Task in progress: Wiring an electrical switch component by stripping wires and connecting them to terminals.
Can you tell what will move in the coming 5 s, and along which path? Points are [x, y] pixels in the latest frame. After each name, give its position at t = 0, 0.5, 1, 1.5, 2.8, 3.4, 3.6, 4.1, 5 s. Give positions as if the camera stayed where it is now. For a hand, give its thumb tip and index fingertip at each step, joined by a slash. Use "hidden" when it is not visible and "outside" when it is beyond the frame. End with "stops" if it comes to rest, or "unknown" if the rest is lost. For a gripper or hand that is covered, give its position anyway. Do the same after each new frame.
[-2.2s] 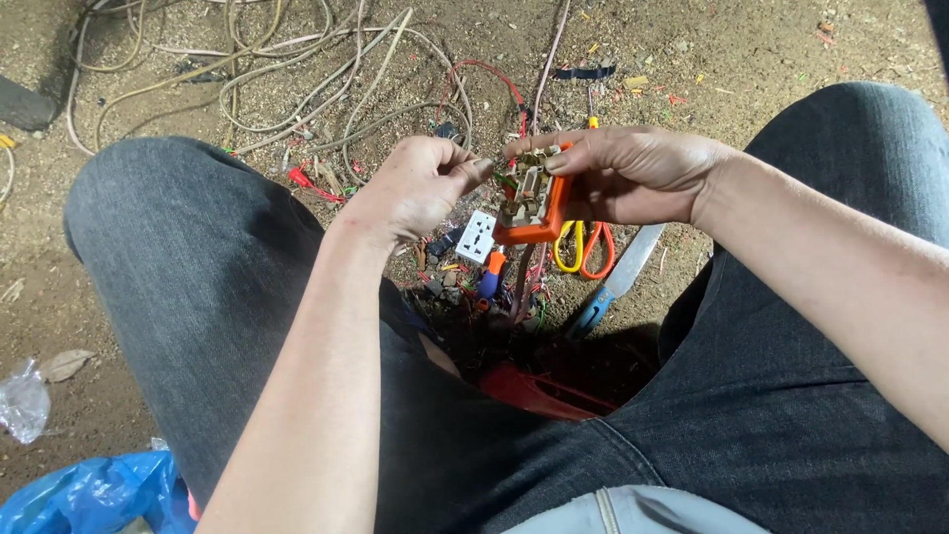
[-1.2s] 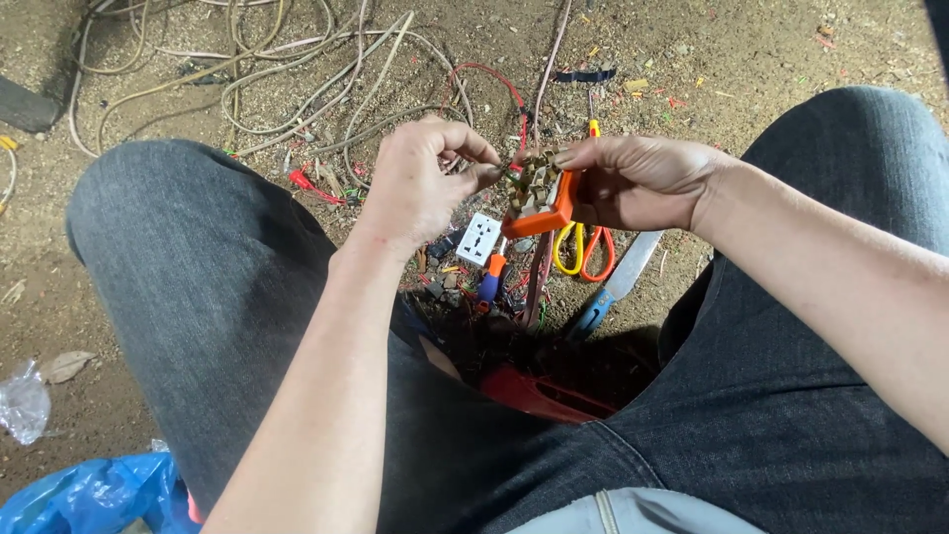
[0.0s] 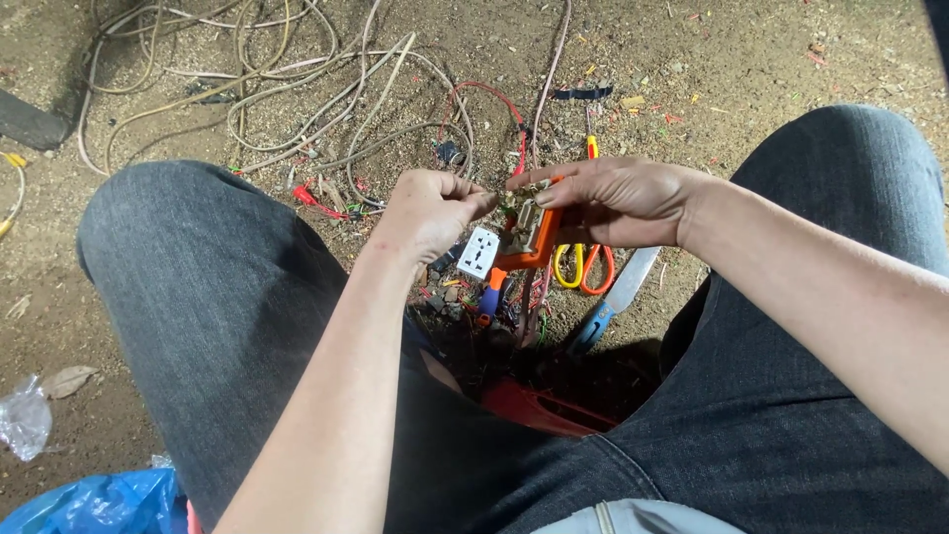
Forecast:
orange electrical switch housing: [526, 227] [533, 233] [537, 223] [538, 223] [545, 234] [552, 241] [553, 239] [545, 229] [548, 189]
pinkish-brown power cable: [531, 294] [539, 299] [541, 290] [542, 291] [549, 302] [556, 309] [556, 309] [549, 301] [542, 269]
left hand: [489, 206]/[489, 205] [496, 216]/[485, 226] [502, 199]/[495, 204] [498, 203]/[494, 207] [515, 216]/[514, 213] [513, 230]/[523, 229] [503, 228]/[513, 226] [510, 219]/[504, 231] [516, 168]/[523, 166]
right hand: [544, 200]/[513, 185] [549, 209]/[521, 192] [553, 195]/[527, 182] [552, 198]/[522, 185] [557, 205]/[533, 194] [563, 212]/[534, 206] [569, 209]/[541, 203] [563, 212]/[531, 188] [583, 161]/[561, 150]

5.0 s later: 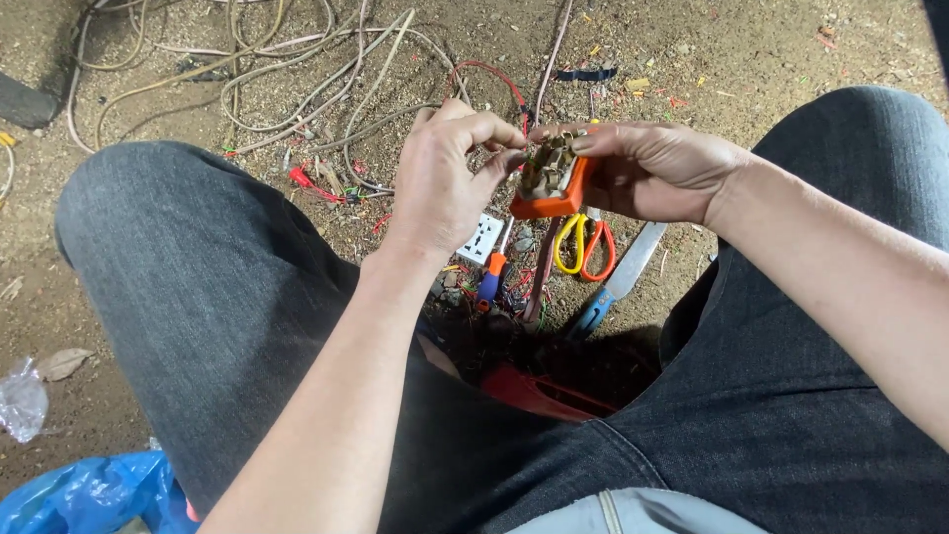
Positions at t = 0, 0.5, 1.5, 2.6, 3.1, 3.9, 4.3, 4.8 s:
orange electrical switch housing: [550, 178] [554, 183] [514, 128] [508, 118] [509, 112] [507, 108] [507, 123] [498, 124]
pinkish-brown power cable: [543, 260] [545, 261] [511, 212] [510, 185] [510, 185] [501, 182] [498, 207] [498, 193]
left hand: [518, 155]/[525, 153] [510, 167]/[509, 166] [544, 141]/[465, 78] [520, 133]/[449, 72] [515, 128]/[468, 69] [517, 144]/[473, 46] [510, 139]/[471, 74] [501, 141]/[459, 93]
right hand: [586, 148]/[563, 137] [585, 156]/[541, 134] [541, 129]/[515, 84] [547, 135]/[510, 62] [548, 137]/[511, 56] [560, 126]/[541, 43] [558, 138]/[532, 68] [526, 151]/[519, 81]

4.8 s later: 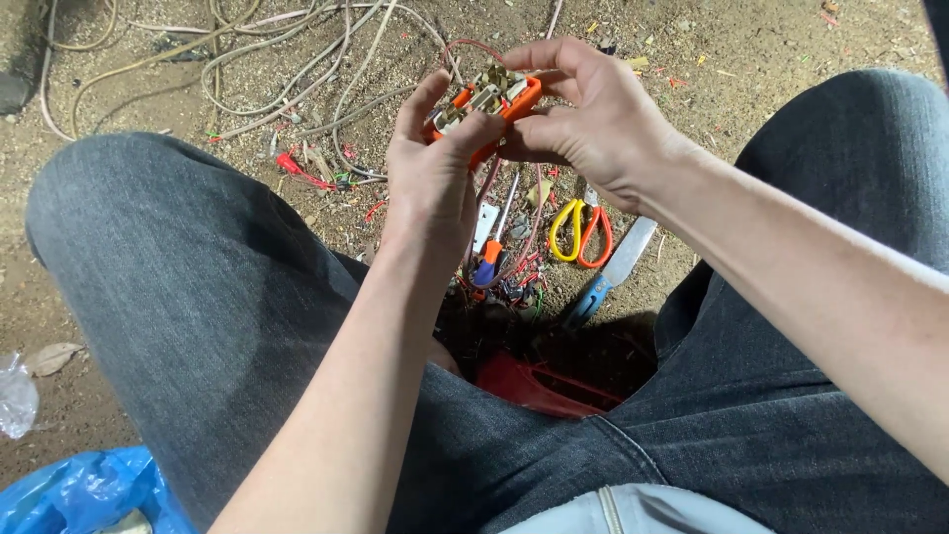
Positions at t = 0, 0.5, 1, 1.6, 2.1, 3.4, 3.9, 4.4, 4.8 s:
orange electrical switch housing: [486, 107] [486, 88] [494, 86] [493, 83] [479, 78] [477, 87] [477, 90] [484, 94] [498, 97]
pinkish-brown power cable: [488, 181] [479, 182] [484, 184] [482, 191] [485, 163] [502, 204] [500, 208] [517, 222] [525, 217]
left hand: [490, 125]/[445, 75] [471, 107]/[429, 63] [481, 109]/[447, 64] [484, 111]/[445, 37] [488, 88]/[417, 27] [495, 111]/[414, 28] [497, 114]/[414, 32] [505, 113]/[428, 39] [519, 114]/[433, 56]
right hand: [517, 136]/[508, 61] [515, 121]/[514, 110] [519, 103]/[511, 95] [523, 101]/[515, 94] [517, 108]/[508, 96] [514, 99]/[510, 100] [515, 102]/[522, 112] [515, 102]/[503, 114] [526, 99]/[524, 104]

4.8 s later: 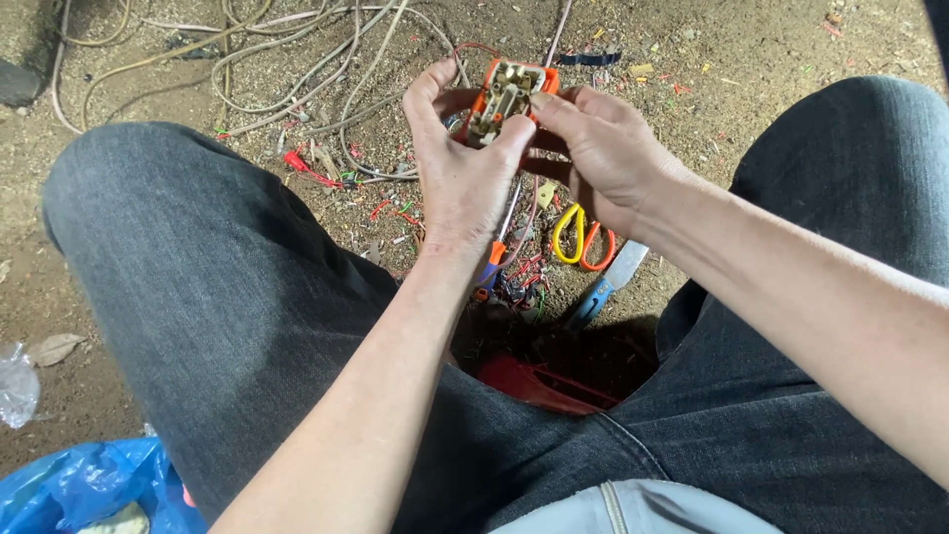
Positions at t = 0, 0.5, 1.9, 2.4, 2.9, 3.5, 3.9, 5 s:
orange electrical switch housing: [509, 102] [533, 117] [563, 135] [564, 157] [570, 158] [574, 157] [577, 161] [589, 163]
pinkish-brown power cable: [531, 220] [530, 213] [555, 229] [563, 239] [569, 240] [569, 239] [571, 240] [586, 235]
left hand: [529, 120]/[447, 61] [530, 137]/[467, 91] unknown
right hand: [536, 105]/[533, 110] [553, 99]/[561, 104] [584, 113]/[590, 107] [584, 134]/[591, 116] [590, 139]/[598, 118] [592, 138]/[598, 121] [595, 139]/[611, 134] [605, 143]/[621, 129]

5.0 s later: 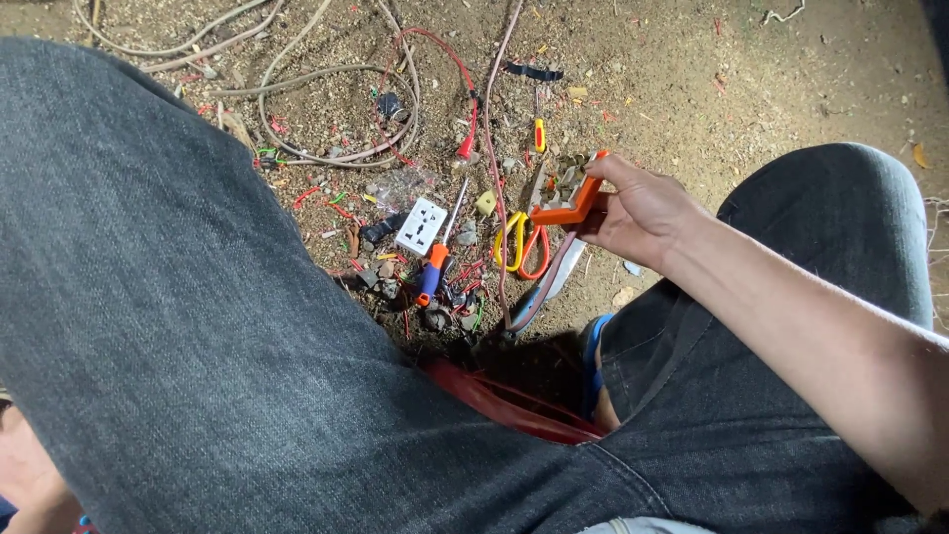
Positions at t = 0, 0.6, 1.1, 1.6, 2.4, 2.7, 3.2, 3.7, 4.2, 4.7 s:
orange electrical switch housing: [566, 190] [563, 194] [558, 176] [558, 163] [545, 173] [538, 179] [539, 181] [541, 189] [538, 190] [532, 194]
pinkish-brown power cable: [556, 260] [550, 265] [559, 269] [556, 263] [545, 272] [539, 275] [533, 276] [538, 281] [534, 282] [528, 283]
right hand: [591, 175]/[594, 161] [586, 178]/[583, 174] [575, 151]/[594, 154] [578, 152]/[551, 113] [554, 166]/[539, 115] [540, 165]/[533, 126] [544, 174]/[536, 119] [549, 185]/[538, 136] [542, 183]/[531, 139] [538, 191]/[526, 146]

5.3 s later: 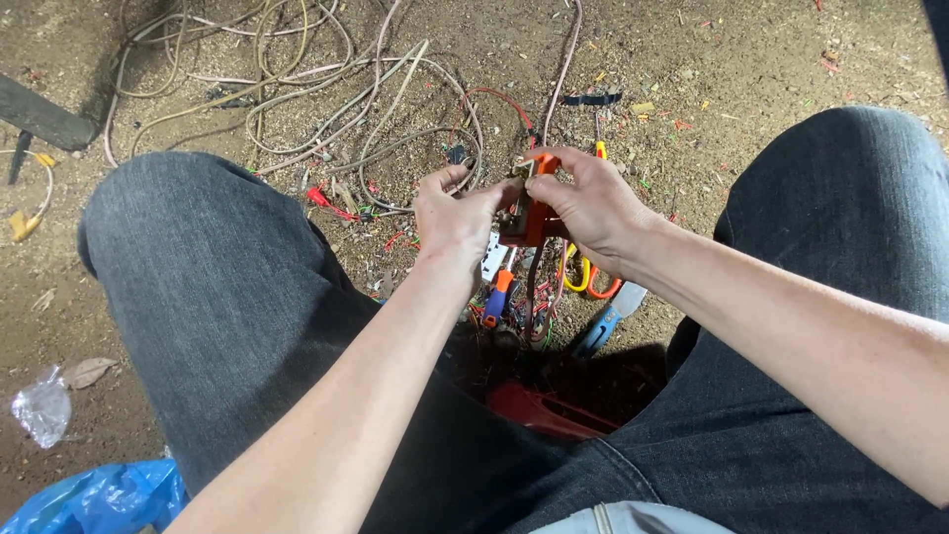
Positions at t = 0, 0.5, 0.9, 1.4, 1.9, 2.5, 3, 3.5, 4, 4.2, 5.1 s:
left hand: [512, 184]/[461, 177] [511, 190]/[467, 169] [511, 186]/[461, 167] [509, 190]/[471, 160] stops

